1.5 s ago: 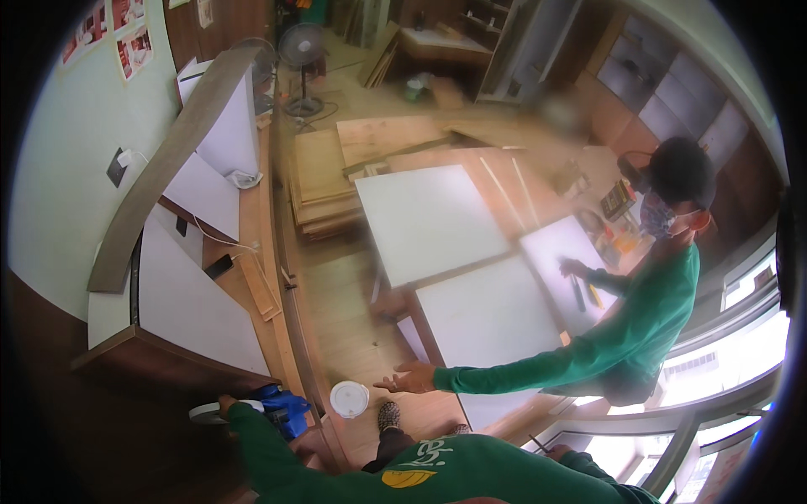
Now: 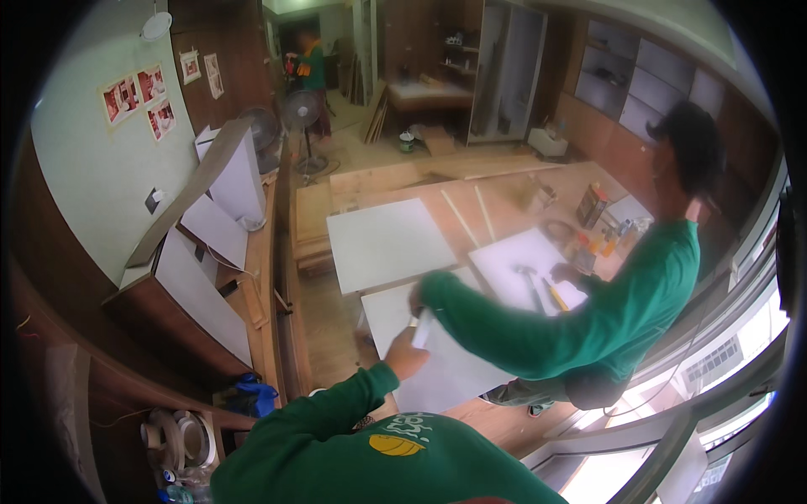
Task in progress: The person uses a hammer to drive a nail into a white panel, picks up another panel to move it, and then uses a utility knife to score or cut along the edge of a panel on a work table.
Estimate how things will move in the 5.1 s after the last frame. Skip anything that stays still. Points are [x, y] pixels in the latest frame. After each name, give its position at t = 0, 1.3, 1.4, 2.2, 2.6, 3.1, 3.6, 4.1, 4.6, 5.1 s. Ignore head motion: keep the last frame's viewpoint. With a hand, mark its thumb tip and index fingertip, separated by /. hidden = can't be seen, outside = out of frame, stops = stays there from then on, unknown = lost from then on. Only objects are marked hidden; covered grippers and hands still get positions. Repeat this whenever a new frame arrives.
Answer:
flat metal file with black handle: hidden [470, 451] [489, 451] [508, 400] [513, 388] stops
small white strip: [421, 330] [344, 408] [360, 401] hidden hidden hidden hidden hidden hidden hidden
left hand: [421, 351]/[420, 338] [364, 413]/[362, 395] [366, 412]/[367, 393] [450, 329]/[448, 312] stops
right hand: [494, 451]/[496, 452] [480, 465]/[481, 464] [484, 464]/[485, 462] [509, 388]/[504, 390] [517, 374]/[513, 377] [513, 394]/[515, 394] stops

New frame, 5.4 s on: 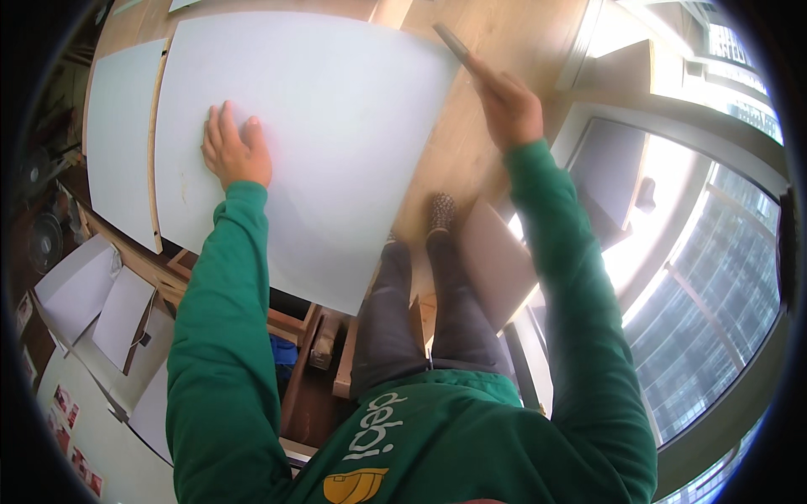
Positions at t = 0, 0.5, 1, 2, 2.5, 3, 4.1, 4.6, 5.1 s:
flat metal file with black handle: [464, 58] [470, 71] [473, 112] [463, 121] [465, 145] [447, 136] [456, 133] [447, 191] [429, 164]
right hand: [481, 84]/[476, 59] [484, 98]/[478, 73] [486, 138]/[481, 116] [474, 137]/[470, 114] [477, 173]/[475, 145] [464, 163]/[458, 138] [467, 154]/[466, 132] [460, 213]/[455, 190] [446, 187]/[439, 162]

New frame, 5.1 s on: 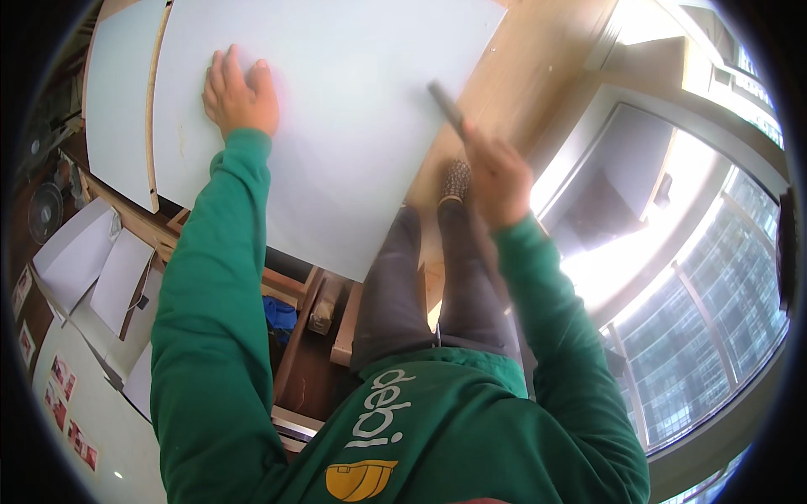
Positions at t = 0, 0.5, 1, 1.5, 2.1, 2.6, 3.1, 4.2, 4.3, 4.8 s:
flat metal file with black handle: [458, 122] [467, 134] [474, 59] [452, 179] [458, 114] [473, 87] [426, 158] [427, 186] [433, 140] [425, 169]
right hand: [474, 148]/[470, 121] [479, 153]/[479, 126] [486, 91]/[489, 64] [466, 203]/[463, 178] [467, 144]/[470, 121] [473, 118]/[480, 92] [439, 186]/[438, 160] [438, 211]/[437, 188] [445, 165]/[444, 140] [440, 201]/[436, 177]

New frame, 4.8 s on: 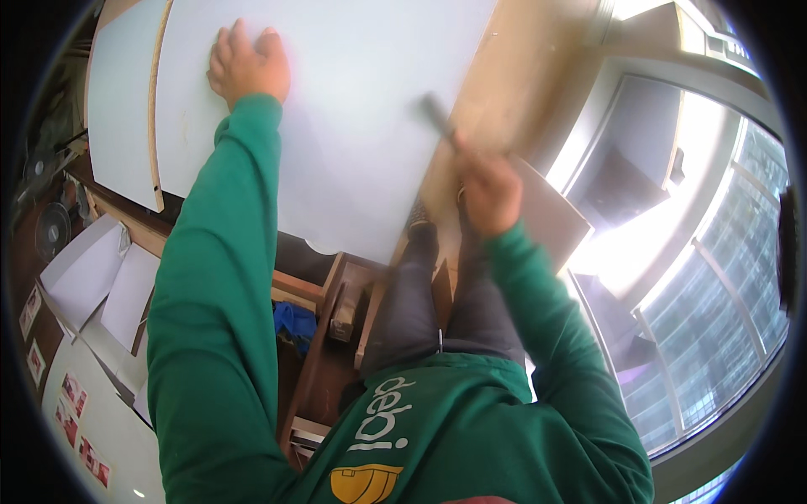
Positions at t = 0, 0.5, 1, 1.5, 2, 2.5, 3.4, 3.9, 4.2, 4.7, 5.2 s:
flat metal file with black handle: [448, 130] [445, 203] [429, 167] [437, 120] [441, 148] [449, 153] [416, 188] [428, 155] [426, 161] [430, 185] [426, 253]
right hand: [466, 163]/[460, 136] [455, 220]/[458, 196] [438, 178]/[448, 188] [445, 136]/[448, 150] [452, 161]/[461, 172] [455, 165]/[462, 176] [425, 204]/[436, 212] [433, 176]/[440, 186] [434, 176]/[440, 182] [436, 199]/[445, 203] [432, 263]/[437, 267]

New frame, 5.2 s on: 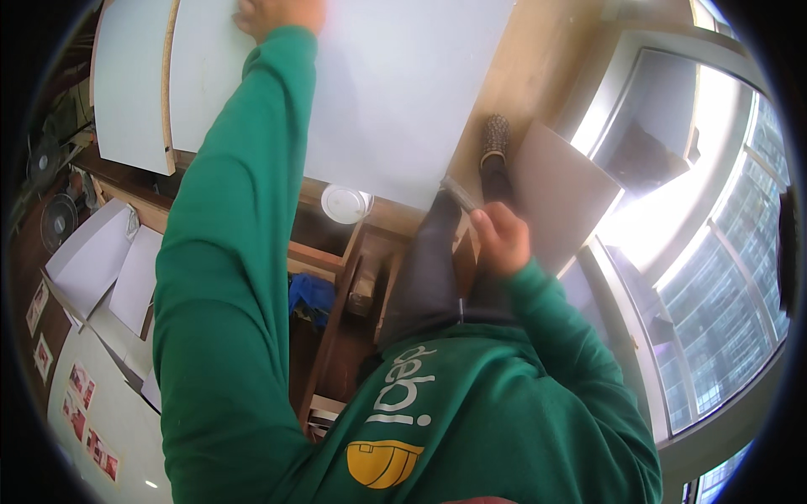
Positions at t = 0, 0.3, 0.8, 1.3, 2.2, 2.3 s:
flat metal file with black handle: [467, 202] [461, 202] [465, 222] [495, 187] [541, 229] [542, 230]
right hand: [474, 212]/[478, 218] [471, 214]/[476, 218] [470, 223]/[472, 234] [494, 200]/[500, 207] [538, 215]/[530, 206] [538, 216]/[531, 207]

